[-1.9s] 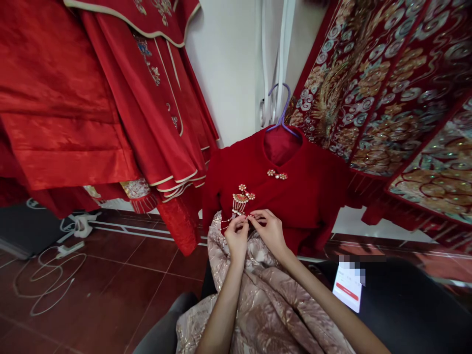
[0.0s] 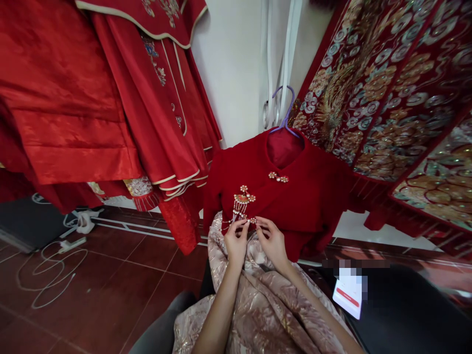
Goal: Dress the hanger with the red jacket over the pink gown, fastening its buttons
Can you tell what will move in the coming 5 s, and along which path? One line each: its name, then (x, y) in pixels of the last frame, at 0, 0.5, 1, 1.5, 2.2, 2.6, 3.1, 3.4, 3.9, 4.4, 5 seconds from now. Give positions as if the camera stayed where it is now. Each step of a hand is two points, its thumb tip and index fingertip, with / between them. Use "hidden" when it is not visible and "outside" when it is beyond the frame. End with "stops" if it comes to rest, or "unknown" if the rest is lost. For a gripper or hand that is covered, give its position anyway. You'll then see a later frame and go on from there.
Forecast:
red jacket with ornate buttons: (280, 195) (280, 195) (281, 196) (279, 195) (281, 193) (281, 194) (283, 195) (290, 197) (293, 196) (300, 193) (288, 160)
left hand: (247, 224)/(248, 221) (250, 224)/(247, 223) (251, 225)/(247, 223) (252, 225)/(248, 224) (248, 206)/(249, 204) (248, 197)/(248, 193) (249, 194)/(250, 193) (279, 184)/(279, 180) (284, 180)/(283, 178) (291, 177)/(286, 176) (235, 166)/(232, 137)
right hand: (258, 227)/(256, 218) (255, 227)/(255, 222) (255, 226)/(256, 223) (257, 226)/(256, 224) (265, 231)/(264, 230) (276, 236)/(273, 234) (274, 236)/(272, 233) (295, 255)/(294, 251) (302, 244)/(293, 240) (314, 187)/(311, 181) (320, 171)/(335, 149)

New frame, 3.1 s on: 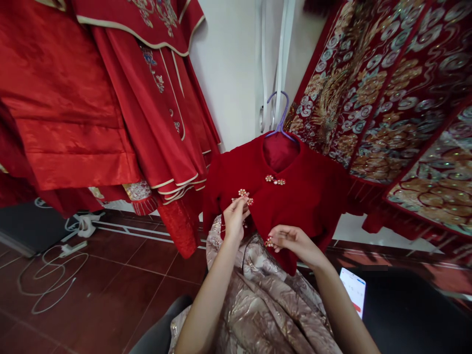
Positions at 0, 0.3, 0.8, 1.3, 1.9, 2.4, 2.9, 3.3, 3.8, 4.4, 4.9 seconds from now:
red jacket with ornate buttons: (278, 199) (284, 201) (288, 200) (292, 198) (280, 165) (289, 170) (320, 242) (232, 222) stops
pink brocade gown: (262, 300) (262, 300) (262, 300) (262, 300) (262, 300) (262, 300) (262, 300) (273, 272) (272, 271) (268, 275) (269, 277)
left hand: (247, 198)/(248, 197) (276, 188)/(276, 183) (281, 183)/(279, 182) (287, 180)/(282, 180) (233, 170)/(229, 142) (214, 158)/(218, 153) (225, 196)/(222, 196) (232, 152)/(235, 152) (216, 163)/(217, 173) (242, 166)/(248, 166) (237, 165)/(241, 174)
right hand: (271, 239)/(269, 237) (292, 259)/(291, 255) (298, 248)/(290, 244) (310, 190)/(307, 185) (316, 174)/(331, 153) (341, 161)/(336, 168) (315, 189)/(315, 193) (330, 162)/(328, 162) (347, 155)/(353, 162) (344, 206)/(341, 213) (361, 197)/(365, 193)

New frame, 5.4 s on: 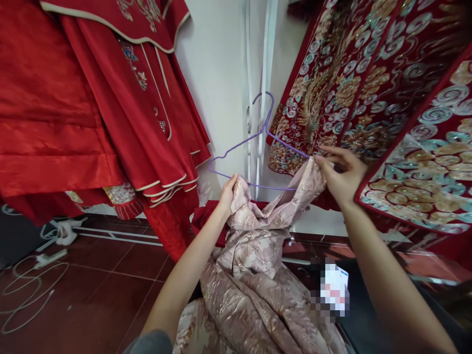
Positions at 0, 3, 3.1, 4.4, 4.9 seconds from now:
red jacket with ornate buttons: (206, 218) (209, 224) (208, 216) (273, 166) (265, 167)
pink brocade gown: (252, 275) (249, 299) stops
left hand: (239, 172)/(243, 181) (211, 195)/(211, 196) (209, 184)/(210, 185) (203, 160)/(200, 153) (232, 166)/(229, 163)

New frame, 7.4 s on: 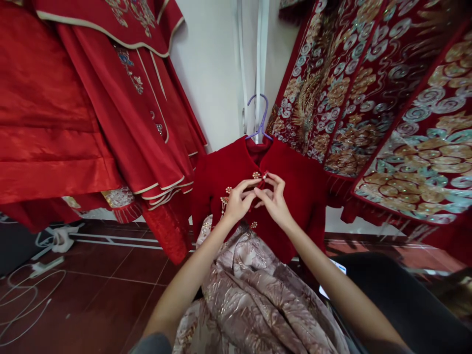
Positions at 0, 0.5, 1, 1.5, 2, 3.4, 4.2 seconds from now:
left hand: (256, 190)/(263, 182) (248, 196)/(262, 189) (225, 199)/(227, 196) (232, 197)/(232, 194) (234, 199)/(234, 195) (234, 225)/(233, 220) (227, 226)/(226, 224)
right hand: (256, 191)/(268, 177) (263, 222)/(267, 211) (239, 207)/(233, 201) (241, 199)/(236, 196) (239, 195)/(235, 194) (240, 221)/(237, 218) (247, 227)/(248, 220)

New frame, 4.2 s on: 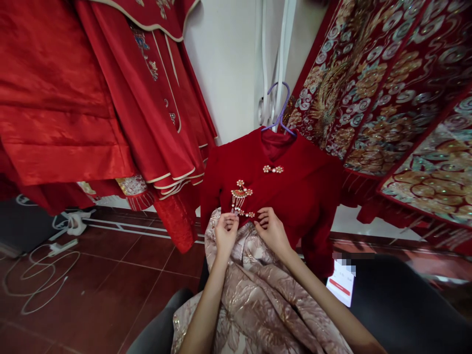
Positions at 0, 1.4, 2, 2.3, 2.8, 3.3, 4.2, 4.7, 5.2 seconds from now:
red jacket with ornate buttons: (274, 189) (275, 189) (278, 189) (278, 189) (283, 188) (286, 189) (291, 189) (287, 183) (279, 158)
left hand: (237, 219)/(236, 217) (250, 219)/(247, 219) (247, 190)/(247, 186) (249, 188)/(249, 187) (275, 171)/(275, 165) (277, 172)/(275, 170) (279, 171)/(281, 174) (233, 164)/(240, 145) (210, 158)/(214, 154)
right hand: (258, 221)/(258, 214) (254, 226)/(257, 219) (268, 219)/(274, 217) (267, 220)/(274, 218) (272, 222)/(278, 219) (280, 217)/(284, 215) (302, 182)/(306, 179) (296, 163)/(308, 135) unknown

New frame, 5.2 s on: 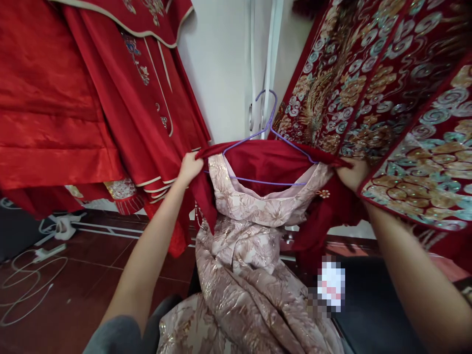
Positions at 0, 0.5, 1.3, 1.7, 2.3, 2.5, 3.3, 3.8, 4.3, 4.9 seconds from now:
red jacket with ornate buttons: (267, 163) (299, 242) (213, 226) stops
left hand: (201, 163)/(206, 158) (217, 205)/(215, 200) (219, 157)/(220, 157) (208, 177)/(206, 187) (233, 174)/(239, 179) (240, 164)/(248, 170) (234, 171)/(234, 177) (242, 174)/(246, 179) (192, 173)/(194, 183) (198, 156)/(201, 165)

